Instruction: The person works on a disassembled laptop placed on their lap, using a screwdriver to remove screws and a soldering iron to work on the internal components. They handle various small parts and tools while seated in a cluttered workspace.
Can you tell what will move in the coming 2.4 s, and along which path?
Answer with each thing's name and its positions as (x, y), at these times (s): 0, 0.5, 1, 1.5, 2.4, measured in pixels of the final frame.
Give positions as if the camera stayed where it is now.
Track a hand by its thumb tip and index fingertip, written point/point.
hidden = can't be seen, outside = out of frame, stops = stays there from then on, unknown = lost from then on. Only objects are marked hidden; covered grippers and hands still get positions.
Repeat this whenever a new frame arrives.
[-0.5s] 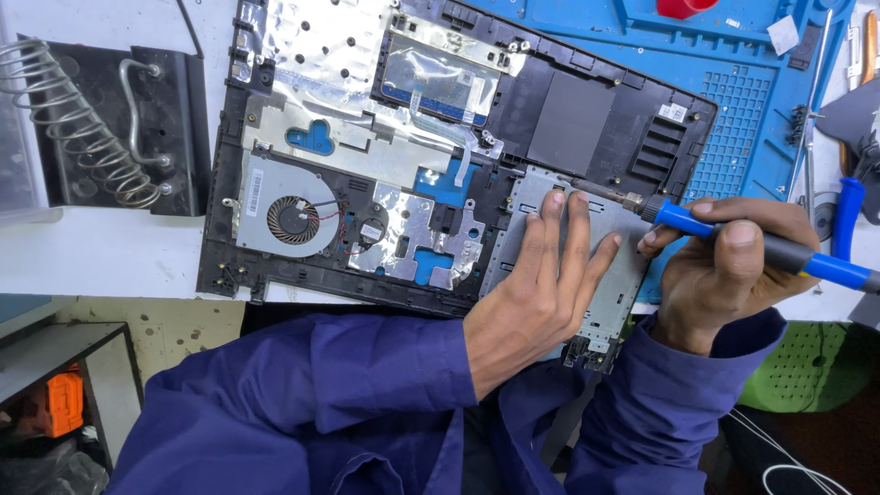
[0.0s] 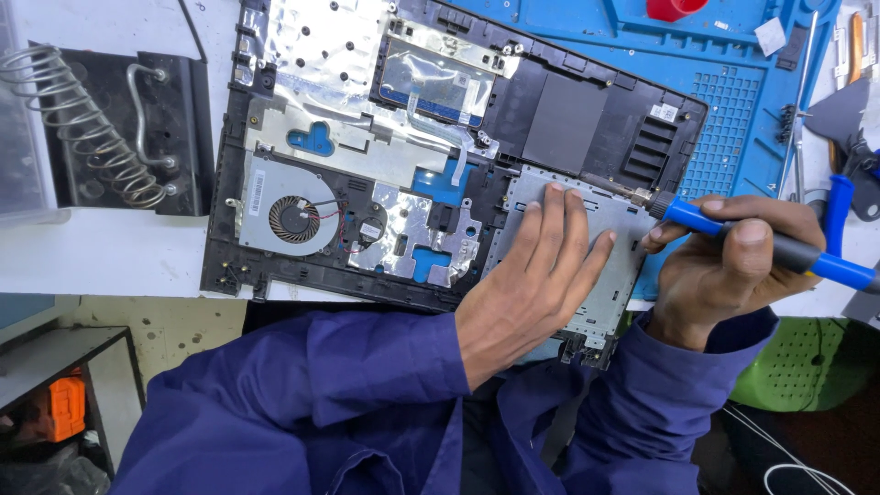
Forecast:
blue and black soldering iron: (743, 238) (748, 230) (752, 297) (707, 346) (860, 220)
left hand: (581, 280)/(612, 232) (578, 334)/(623, 274) (573, 409)/(598, 366) (593, 375)/(599, 336) (565, 299)/(625, 260)
right hand: (741, 226)/(722, 214) (754, 213)/(727, 208) (761, 277)/(701, 276) (698, 328)/(648, 318) (835, 186)/(817, 195)

